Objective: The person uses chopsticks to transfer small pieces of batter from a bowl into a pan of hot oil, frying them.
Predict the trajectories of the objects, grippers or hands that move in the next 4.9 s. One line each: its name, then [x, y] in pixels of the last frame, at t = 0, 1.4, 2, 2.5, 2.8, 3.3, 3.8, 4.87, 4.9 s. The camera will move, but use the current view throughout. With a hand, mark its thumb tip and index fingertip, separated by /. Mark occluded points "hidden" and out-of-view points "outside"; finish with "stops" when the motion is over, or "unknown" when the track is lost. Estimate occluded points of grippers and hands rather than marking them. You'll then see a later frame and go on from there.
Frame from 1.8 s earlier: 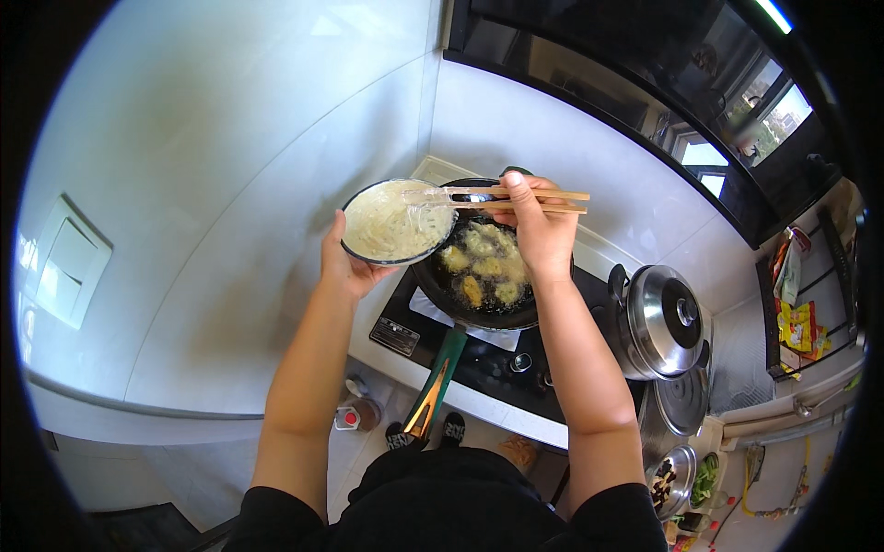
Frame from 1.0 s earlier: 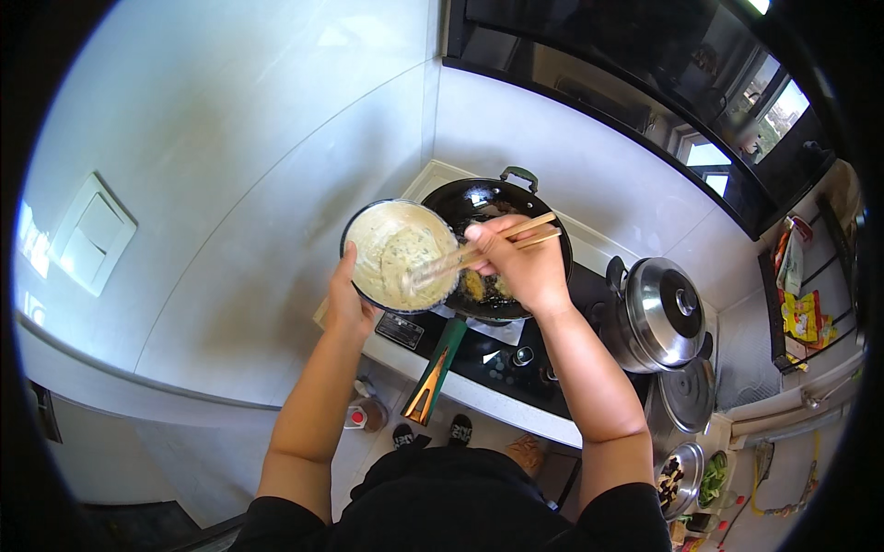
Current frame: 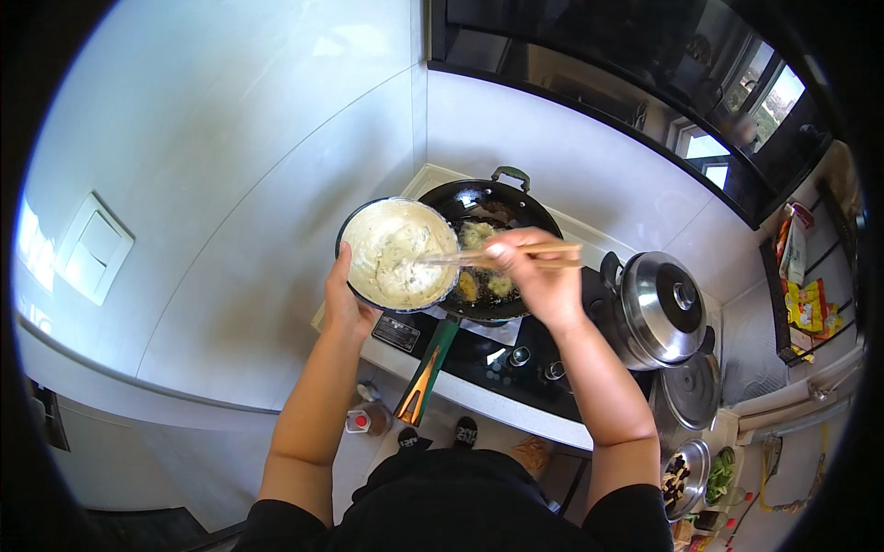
blue-rimmed bowl of batter: [398, 255] [447, 254] [449, 249] [445, 254] [449, 266] [454, 269] [459, 256] [512, 302] [520, 316]
batter-coated wooden chopsticks: [497, 257] [545, 251] [577, 257] [526, 295] [559, 267] [539, 293] [535, 284] [479, 391] [479, 402]
pale lump of batter: [402, 268] [470, 231] [501, 239] hidden hidden hidden hidden hidden hidden
left hand: [344, 241]/[372, 238] [402, 233]/[420, 243] [409, 225]/[425, 236] [392, 232]/[422, 240] [396, 235]/[425, 245] [409, 235]/[434, 249] [422, 231]/[433, 240] [471, 307]/[490, 298] [478, 319]/[497, 310]
right hand: [494, 244]/[493, 242] [586, 240]/[567, 250] [613, 240]/[598, 253] [517, 307]/[519, 290] [569, 247]/[563, 248] [565, 263]/[553, 279] [567, 271]/[551, 279] [506, 402]/[523, 351] [522, 416]/[538, 367]

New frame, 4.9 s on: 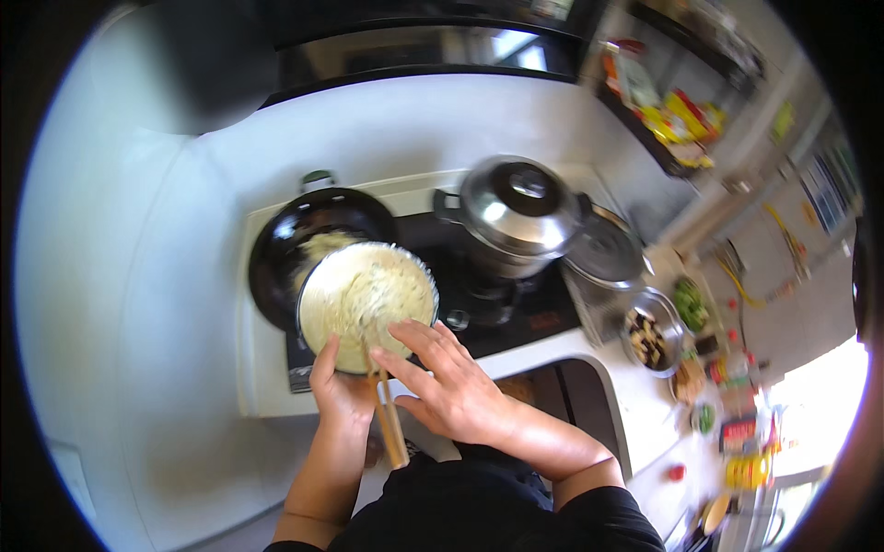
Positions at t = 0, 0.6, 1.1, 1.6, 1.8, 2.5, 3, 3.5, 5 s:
blue-rimmed bowl of batter: [367, 306] [611, 377] [677, 399] [692, 358] [666, 329] [235, 361] [239, 352] stops
batter-coated wooden chopsticks: [384, 400] [580, 427] [653, 427] [670, 395] [637, 391] [255, 433] [254, 423] [262, 420] [264, 425]
brown wooden chopsticks: hidden [690, 404] [690, 395] [728, 423] [738, 398] [375, 286] [375, 259] [366, 263] [382, 285]
golden fried batter piece: hidden hidden hidden hidden hidden [327, 303] [327, 303] [327, 303] [349, 284]
left hand: [330, 335]/[348, 313] [588, 377]/[591, 367] [664, 391]/[666, 394] [675, 353]/[679, 358] [640, 332]/[649, 329] [213, 397]/[228, 369] [214, 388]/[230, 361] stops
right hand: [417, 395]/[386, 352] [687, 426]/[688, 422] [666, 423]/[667, 418] [713, 441]/[718, 440] [737, 447]/[743, 441] [375, 282]/[379, 277] [372, 258]/[376, 254] [365, 263]/[365, 259] [383, 291]/[378, 285]

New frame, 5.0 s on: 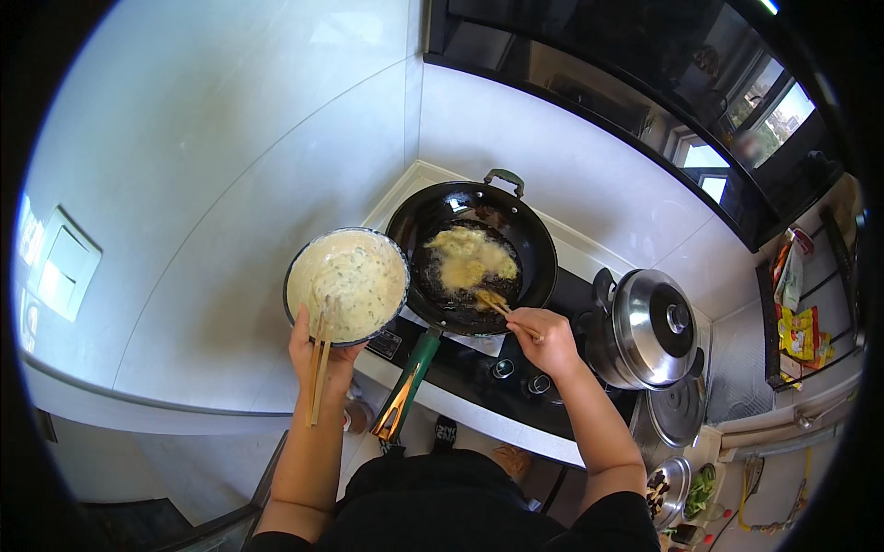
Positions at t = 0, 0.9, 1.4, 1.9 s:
blue-rimmed bowl of batter: [347, 286] [346, 284] [352, 282] [420, 294]
batter-coated wooden chopsticks: [320, 363] [319, 358] [320, 358] [360, 358]
brown wooden chopsticks: [512, 317] [514, 280] [539, 327] [531, 377]
golden fried batter piece: [490, 298] [480, 256] [480, 256] hidden
left hand: [300, 303]/[332, 289] [299, 298]/[331, 284] [302, 296]/[336, 283] [371, 290]/[411, 284]
right hand: [512, 324]/[513, 317] [518, 285]/[520, 278] [539, 335]/[544, 329] [532, 385]/[540, 375]

